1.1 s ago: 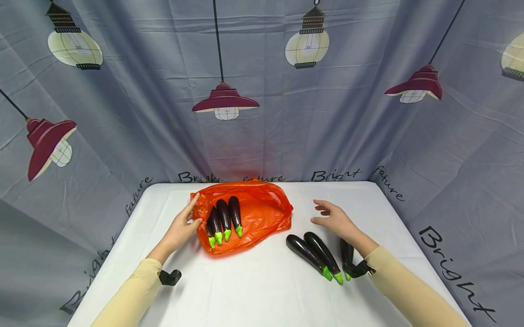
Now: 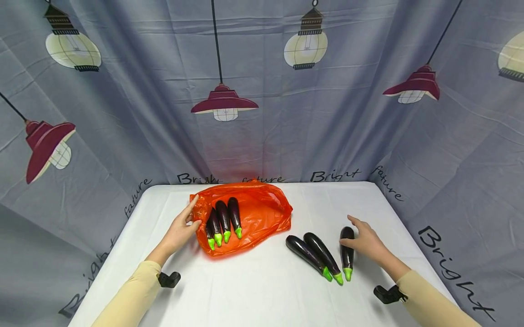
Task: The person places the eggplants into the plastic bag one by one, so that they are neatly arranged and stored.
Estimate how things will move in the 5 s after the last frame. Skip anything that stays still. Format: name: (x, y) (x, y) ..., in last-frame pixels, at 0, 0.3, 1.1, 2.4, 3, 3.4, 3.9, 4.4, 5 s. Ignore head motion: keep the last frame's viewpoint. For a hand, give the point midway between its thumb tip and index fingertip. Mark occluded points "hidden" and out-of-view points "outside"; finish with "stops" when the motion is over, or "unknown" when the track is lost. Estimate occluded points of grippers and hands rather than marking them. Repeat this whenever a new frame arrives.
dark purple eggplant with green stem: (347, 252) (347, 252) (347, 252) (347, 251) (347, 250) (348, 240) (343, 224) (326, 215) (302, 210)
right hand: (350, 230) (353, 234) (357, 243) (355, 245) (355, 243) (356, 235) (351, 219) (334, 210) (309, 204)

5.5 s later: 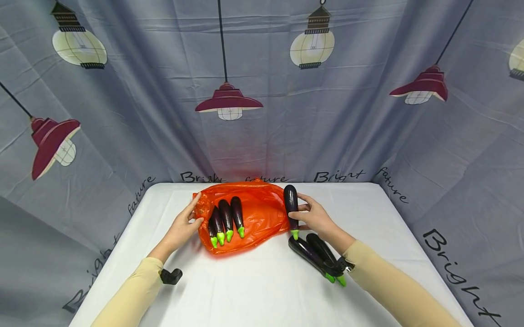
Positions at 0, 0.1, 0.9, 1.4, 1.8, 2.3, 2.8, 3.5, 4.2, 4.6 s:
dark purple eggplant with green stem: (292, 210) (287, 211) (266, 216) (260, 216) (257, 213) (252, 210) stops
right hand: (298, 204) (293, 205) (271, 210) (264, 210) (260, 207) (258, 204) (256, 205) stops

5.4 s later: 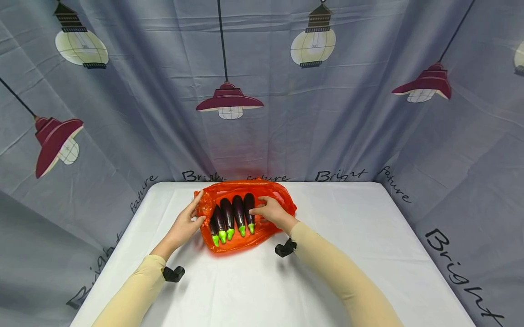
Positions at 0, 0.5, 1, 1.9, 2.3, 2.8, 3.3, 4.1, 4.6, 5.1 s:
right hand: (258, 206) (261, 205) (274, 203) (304, 211) (312, 216) (318, 223) (322, 233) (330, 244) (334, 248) (333, 250)

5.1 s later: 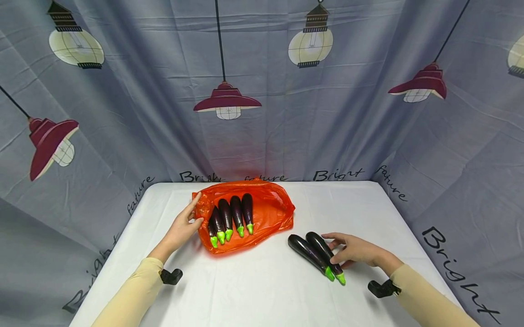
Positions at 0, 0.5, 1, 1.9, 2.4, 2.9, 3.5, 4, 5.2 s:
dark purple eggplant with green stem: (326, 255) (326, 255) (326, 255) (326, 255) (326, 255) (328, 251) (323, 236) (309, 223) (277, 216)
right hand: (332, 250) (331, 251) (331, 251) (331, 251) (332, 250) (334, 246) (330, 233) (316, 220) (284, 213)

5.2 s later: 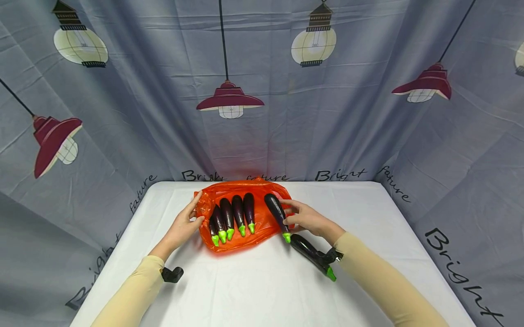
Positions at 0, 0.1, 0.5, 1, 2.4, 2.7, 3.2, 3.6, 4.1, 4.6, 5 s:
dark purple eggplant with green stem: (278, 215) (276, 215) (268, 211) (261, 208) stops
right hand: (286, 212) (284, 212) (275, 208) (269, 205) (267, 205) (267, 205) (267, 206) (269, 206) (270, 207) (276, 209) (282, 207)

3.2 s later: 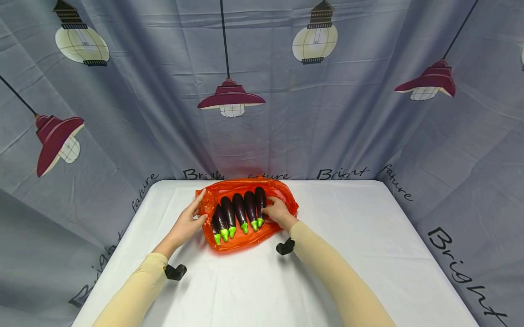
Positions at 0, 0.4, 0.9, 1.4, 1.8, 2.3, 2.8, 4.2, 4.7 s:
right hand: (269, 205) (270, 205) (272, 206) (277, 207) (284, 206) (292, 208) (298, 212) (307, 226) (310, 232)

